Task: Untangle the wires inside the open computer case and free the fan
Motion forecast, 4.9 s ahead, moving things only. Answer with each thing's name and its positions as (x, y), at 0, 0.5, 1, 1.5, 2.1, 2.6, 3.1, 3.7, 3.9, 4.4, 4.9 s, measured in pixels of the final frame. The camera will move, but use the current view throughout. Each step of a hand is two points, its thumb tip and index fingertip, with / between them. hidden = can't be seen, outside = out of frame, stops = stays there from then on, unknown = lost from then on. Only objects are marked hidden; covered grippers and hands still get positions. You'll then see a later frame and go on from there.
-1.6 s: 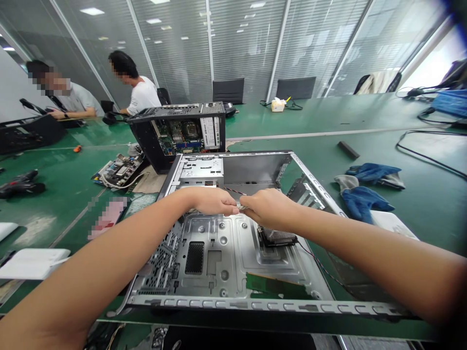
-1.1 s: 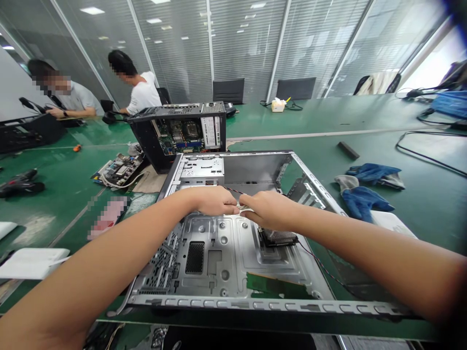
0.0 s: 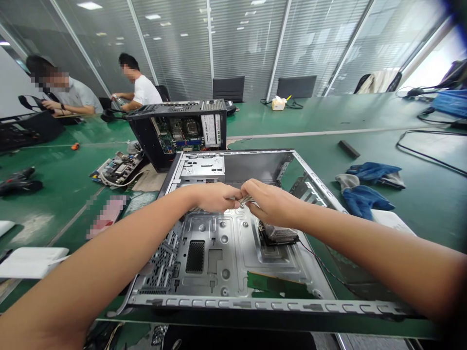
bundle of thin wires: (242, 200) (241, 192) (241, 188) (242, 194) (241, 201) (241, 201) (241, 201) (241, 195) stops
left hand: (239, 207)/(238, 209) (241, 202)/(237, 208) (241, 192)/(234, 197) (244, 198)/(236, 210) (235, 212)/(229, 214) (242, 212)/(231, 211) (239, 210)/(228, 212) (243, 205)/(230, 210) stops
right hand: (253, 203)/(245, 199) (254, 189)/(245, 194) (253, 185)/(243, 187) (250, 192)/(254, 197) (247, 205)/(253, 207) (251, 202)/(254, 206) (244, 204)/(251, 209) (249, 194)/(252, 200) (251, 190)/(251, 197) (249, 193)/(256, 201) (254, 190)/(256, 199)

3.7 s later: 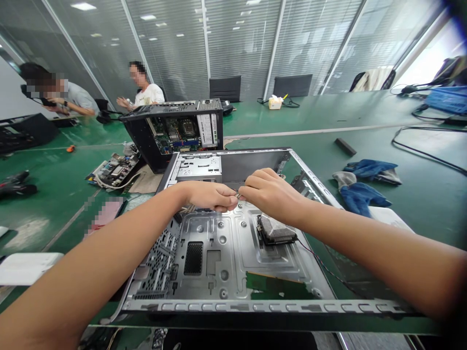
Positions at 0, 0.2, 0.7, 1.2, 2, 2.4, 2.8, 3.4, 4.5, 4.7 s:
left hand: (240, 205)/(226, 210) (242, 202)/(227, 208) (239, 207)/(229, 213) (242, 205)/(229, 211) (234, 209)/(227, 214) (235, 208)/(229, 216) (233, 210)/(228, 217) stops
right hand: (245, 194)/(249, 199) (247, 189)/(248, 197) (246, 193)/(252, 201) (250, 190)/(253, 198) (246, 202)/(251, 206) (243, 204)/(251, 207) (240, 205)/(250, 211) stops

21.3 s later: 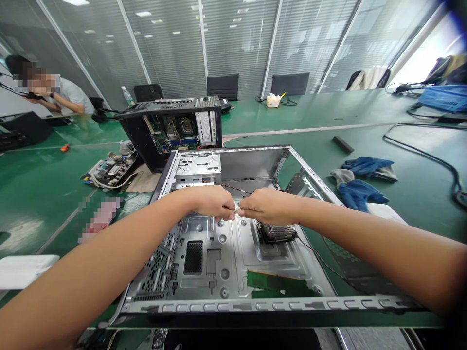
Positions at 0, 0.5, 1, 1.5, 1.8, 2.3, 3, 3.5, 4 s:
bundle of thin wires: (237, 209) (237, 207) (236, 208) (237, 208) (237, 208) (236, 200) (238, 194) stops
left hand: (233, 218)/(225, 223) (233, 217)/(223, 222) (233, 218)/(225, 223) (228, 216)/(226, 225) (229, 216)/(225, 222) (227, 210)/(226, 216) (232, 204)/(227, 211) (234, 197)/(225, 203) (239, 193)/(228, 207)
right hand: (239, 213)/(250, 218) (239, 211)/(248, 214) (239, 212)/(248, 213) (239, 212)/(253, 218) (238, 212)/(255, 216) (238, 202)/(250, 208) (240, 197)/(248, 201) (243, 195)/(234, 189) (238, 193)/(233, 190)

